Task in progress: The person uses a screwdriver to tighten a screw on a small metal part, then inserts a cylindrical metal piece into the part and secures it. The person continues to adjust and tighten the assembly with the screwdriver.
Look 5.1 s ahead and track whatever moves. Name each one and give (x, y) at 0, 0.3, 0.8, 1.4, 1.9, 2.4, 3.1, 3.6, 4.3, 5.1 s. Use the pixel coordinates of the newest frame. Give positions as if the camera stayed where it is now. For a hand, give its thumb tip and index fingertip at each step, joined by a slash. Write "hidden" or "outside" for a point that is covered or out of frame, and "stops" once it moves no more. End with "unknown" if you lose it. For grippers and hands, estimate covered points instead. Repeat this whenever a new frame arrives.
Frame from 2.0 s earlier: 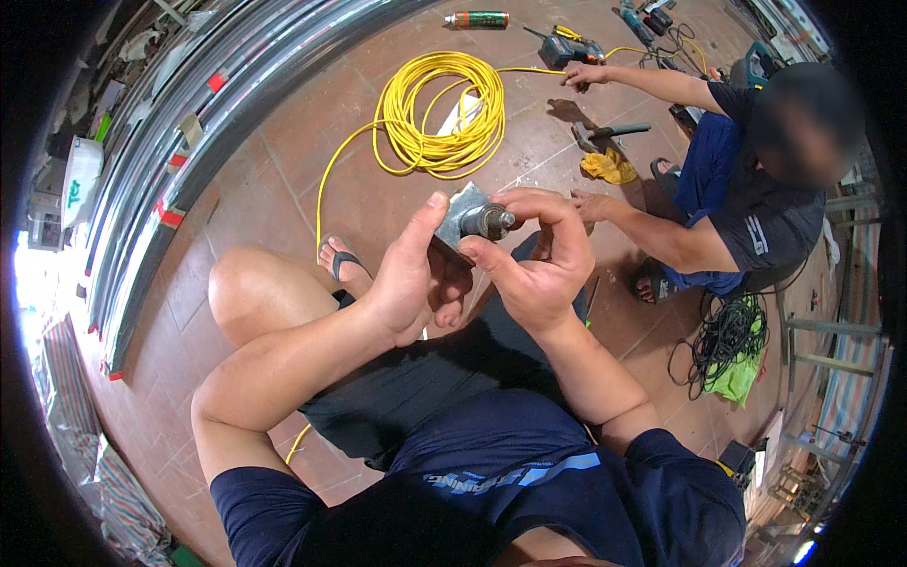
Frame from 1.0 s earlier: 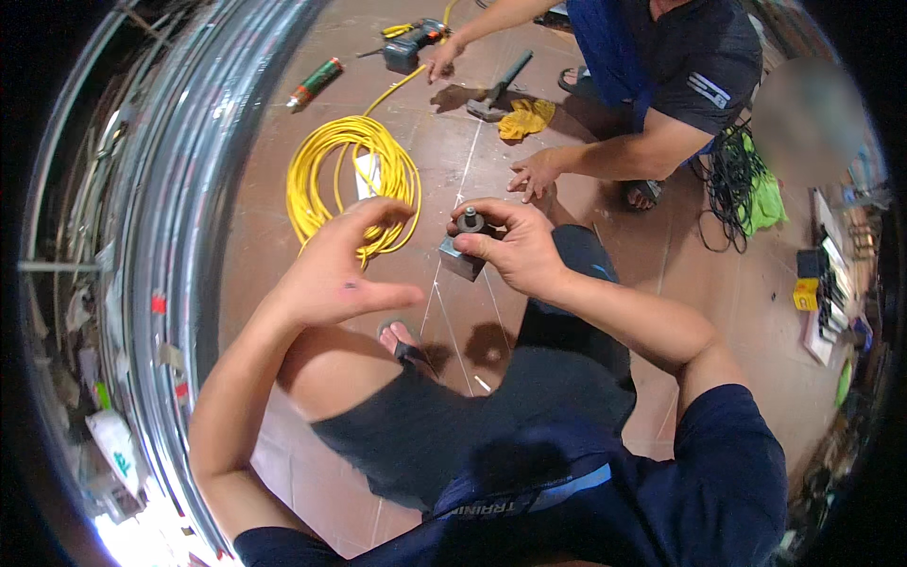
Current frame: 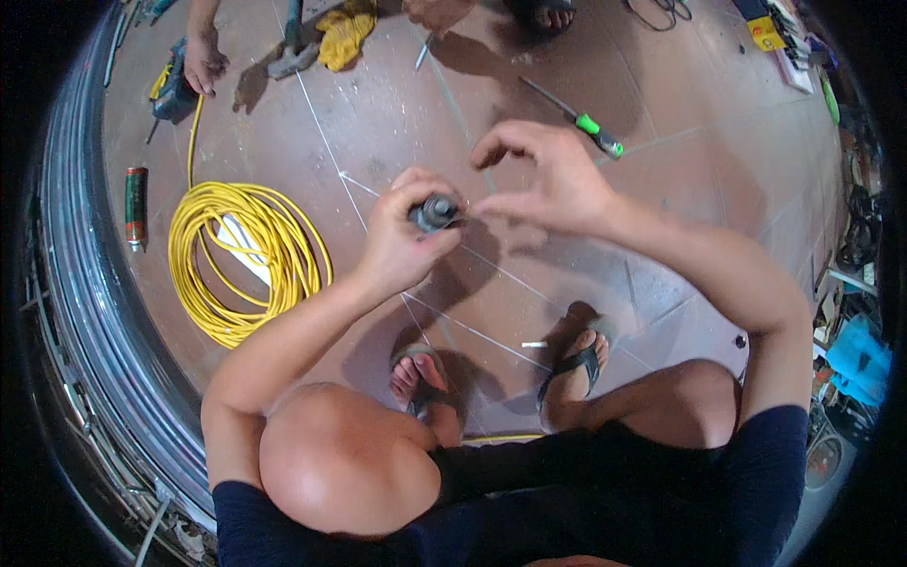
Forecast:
metal block assembly with cylindrical shaft: (431, 214) (408, 281) (420, 300) (427, 312) (432, 313) (436, 319) (445, 334) (431, 322) (438, 314) (436, 312)
screwdriver with green and black handle: (575, 118) (558, 98) (560, 158) (551, 258) (550, 250) (554, 253) (548, 258) (547, 276) (555, 261) (536, 246)
left hand: (459, 230)/(454, 206) (437, 286)/(425, 279) (459, 313)/(440, 297) (467, 313)/(445, 295) (467, 311)/(445, 296) (459, 324)/(449, 306) (479, 356)/(464, 323) (412, 299)/(450, 315) (413, 290)/(454, 298) (421, 286)/(450, 293)
right hand: (488, 205)/(488, 162) (530, 100)/(536, 64) (531, 157)/(523, 149) (509, 290)/(501, 287) (516, 292)/(498, 284) (525, 303)/(502, 289) (513, 303)/(511, 292) (508, 307)/(507, 298) (494, 292)/(497, 285) (467, 285)/(476, 281)

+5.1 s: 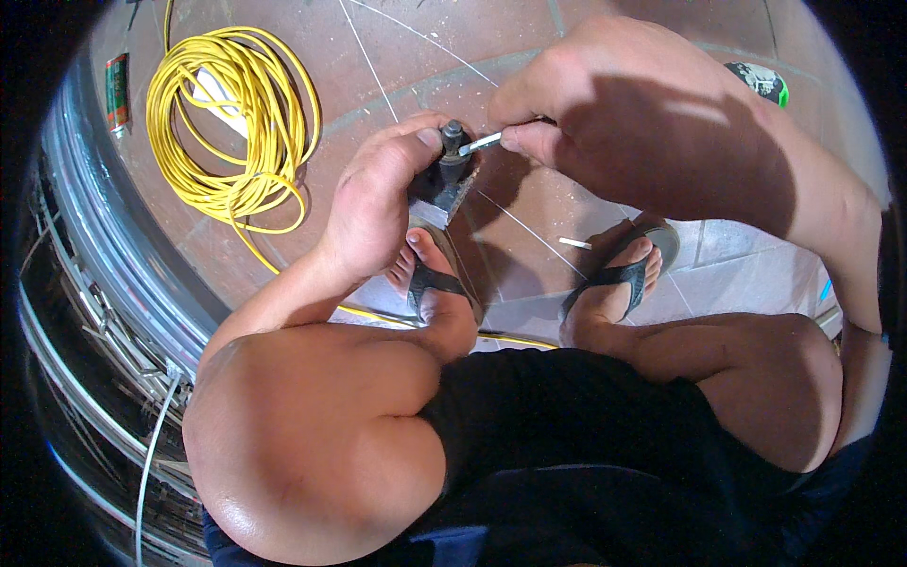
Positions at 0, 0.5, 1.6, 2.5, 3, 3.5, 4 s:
metal block assembly with cylindrical shaft: (446, 179) (453, 176) (450, 227) (427, 234) (422, 217) (427, 229) (431, 228)
screwdriver with green and black handle: (631, 108) (628, 105) (630, 100) (684, 103) (611, 174) (602, 188) (608, 181)
left hand: (426, 135)/(474, 152) (445, 154)/(462, 162) (428, 158)/(479, 207) (397, 218)/(461, 241) (410, 165)/(446, 201) (424, 184)/(456, 214) (427, 182)/(458, 216)
right hand: (500, 141)/(517, 138) (506, 142)/(529, 131) (574, 173)/(552, 134) (680, 115)/(675, 113) (688, 206)/(643, 158) (641, 231)/(600, 177) (669, 220)/(630, 171)

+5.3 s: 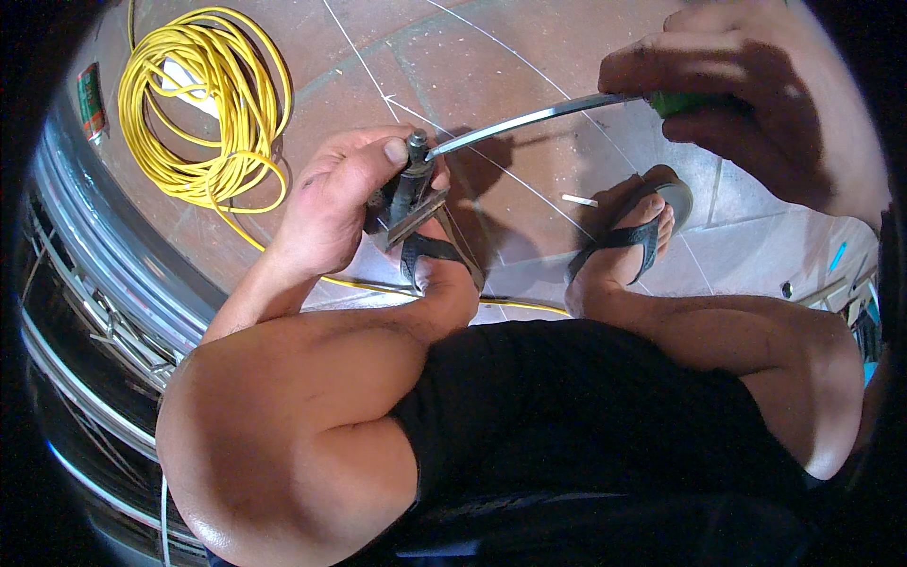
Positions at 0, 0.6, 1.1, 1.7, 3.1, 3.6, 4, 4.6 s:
metal block assembly with cylindrical shaft: (407, 198) (412, 215) (412, 215) (412, 216) (402, 176) (408, 168) (415, 181) (418, 181)
screwdriver with green and black handle: (607, 99) (592, 101) (622, 50) (622, 68) (614, 101) (605, 118) (598, 140) (605, 124)
left hand: (396, 139)/(438, 169) (405, 160)/(438, 199) (374, 172)/(441, 215) (369, 204)/(447, 214) (440, 197)/(429, 145) (452, 191)/(435, 141) (450, 204)/(443, 156) (453, 201)/(441, 153)
right hand: (695, 129)/(662, 100) (689, 137)/(654, 97) (702, 135)/(664, 88) (705, 119)/(666, 68) (695, 124)/(660, 70) (668, 137)/(638, 94) (651, 157)/(623, 118) (671, 132)/(632, 93)

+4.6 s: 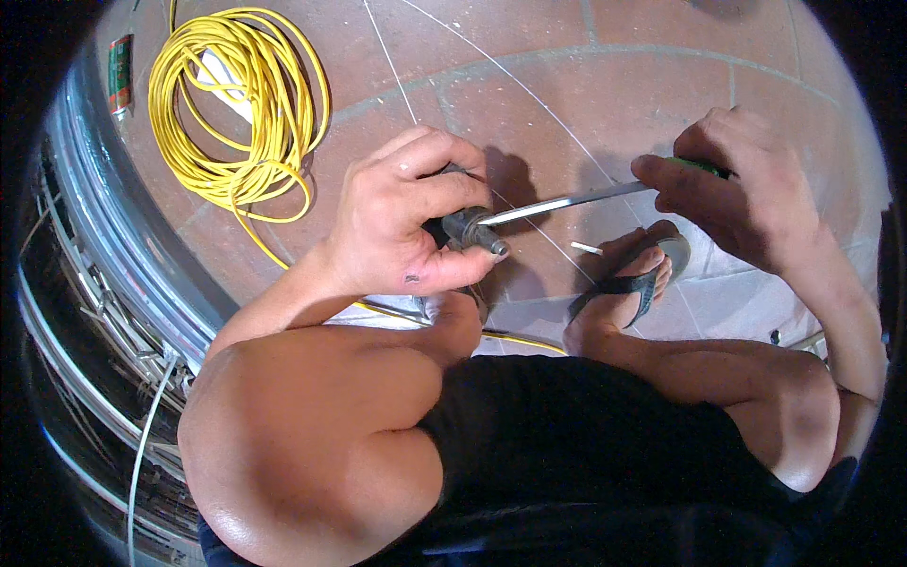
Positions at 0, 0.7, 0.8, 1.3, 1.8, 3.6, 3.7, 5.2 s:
metal block assembly with cylindrical shaft: (455, 223) (452, 216) (454, 218) (448, 232) (445, 228) (441, 212) (440, 212) (442, 205)
screwdriver with green and black handle: (624, 189) (615, 182) (616, 185) (588, 222) (596, 217) (617, 187) (616, 187) (613, 196)
left hand: (484, 244)/(479, 200) (477, 236)/(470, 200) (476, 236)/(469, 202) (471, 254)/(456, 226) (471, 244)/(456, 218) (466, 221)/(462, 187) stops
right hand: (679, 199)/(652, 165) (680, 192)/(642, 157) (686, 194)/(642, 157) (667, 260)/(613, 198) (664, 251)/(619, 192) (662, 219)/(637, 174) (666, 214)/(639, 168) (672, 216)/(647, 178)

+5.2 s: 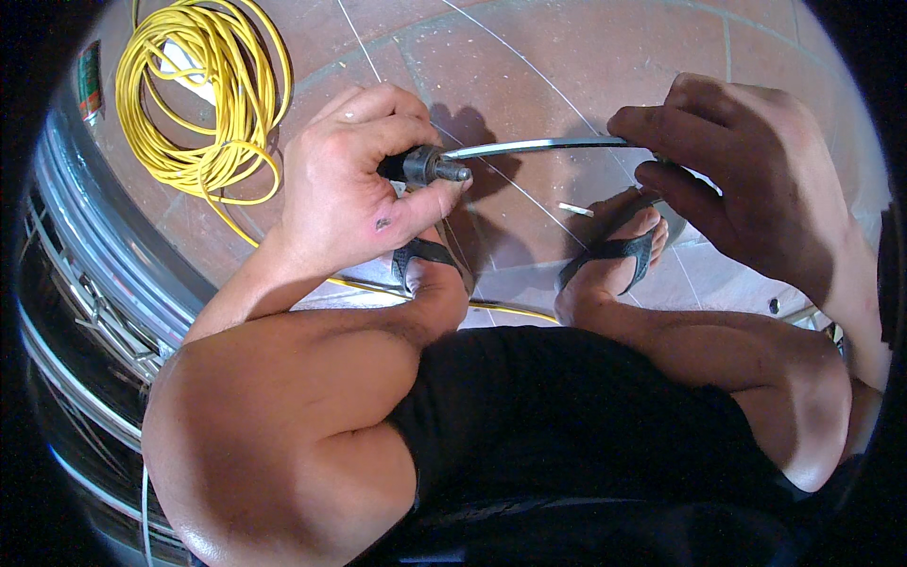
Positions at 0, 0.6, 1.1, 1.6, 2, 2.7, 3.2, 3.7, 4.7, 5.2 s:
metal block assembly with cylindrical shaft: (408, 166) (415, 179) (413, 181) (406, 176) (366, 129) (449, 127) (452, 167) stops
screwdriver with green and black handle: (602, 142) (600, 149) (592, 161) (613, 138) (670, 45) (689, 67) stops
left hand: (442, 182)/(429, 145) (445, 195)/(435, 161) (433, 197)/(424, 166) (451, 206)/(440, 156) (440, 167)/(405, 114) (476, 156)/(472, 140) (483, 205)/(491, 153) (479, 203)/(491, 155) (485, 205)/(480, 157) (485, 204)/(480, 156)
right hand: (671, 169)/(642, 125) (658, 168)/(618, 121) (650, 203)/(617, 142) (656, 162)/(636, 120) (673, 72)/(675, 50) (563, 92)/(540, 62) (520, 170)/(516, 141) (504, 152)/(518, 145) (508, 154)/(509, 137) (511, 150)/(524, 138)

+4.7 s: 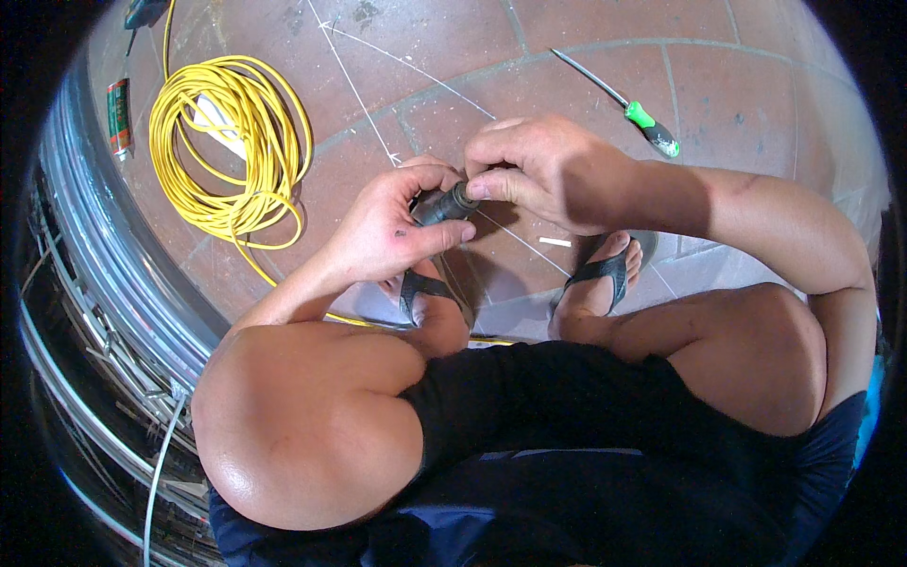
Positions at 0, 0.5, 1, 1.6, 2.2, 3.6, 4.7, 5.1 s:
metal block assembly with cylindrical shaft: (437, 207) (436, 207) (440, 207) (438, 205) (439, 205) (446, 238) (450, 220) (453, 203)
left hand: (467, 237)/(462, 201) (467, 237)/(462, 200) (471, 236)/(463, 200) (474, 231)/(467, 195) (475, 235)/(465, 199) (431, 252)/(481, 210) (412, 198)/(480, 198) (401, 152)/(491, 197)
right hand: (476, 195)/(478, 183) (479, 193)/(490, 183) (481, 193)/(491, 184) (492, 200)/(476, 187) (488, 209)/(484, 186) (481, 181)/(471, 170) (486, 210)/(453, 178) (487, 252)/(423, 161)

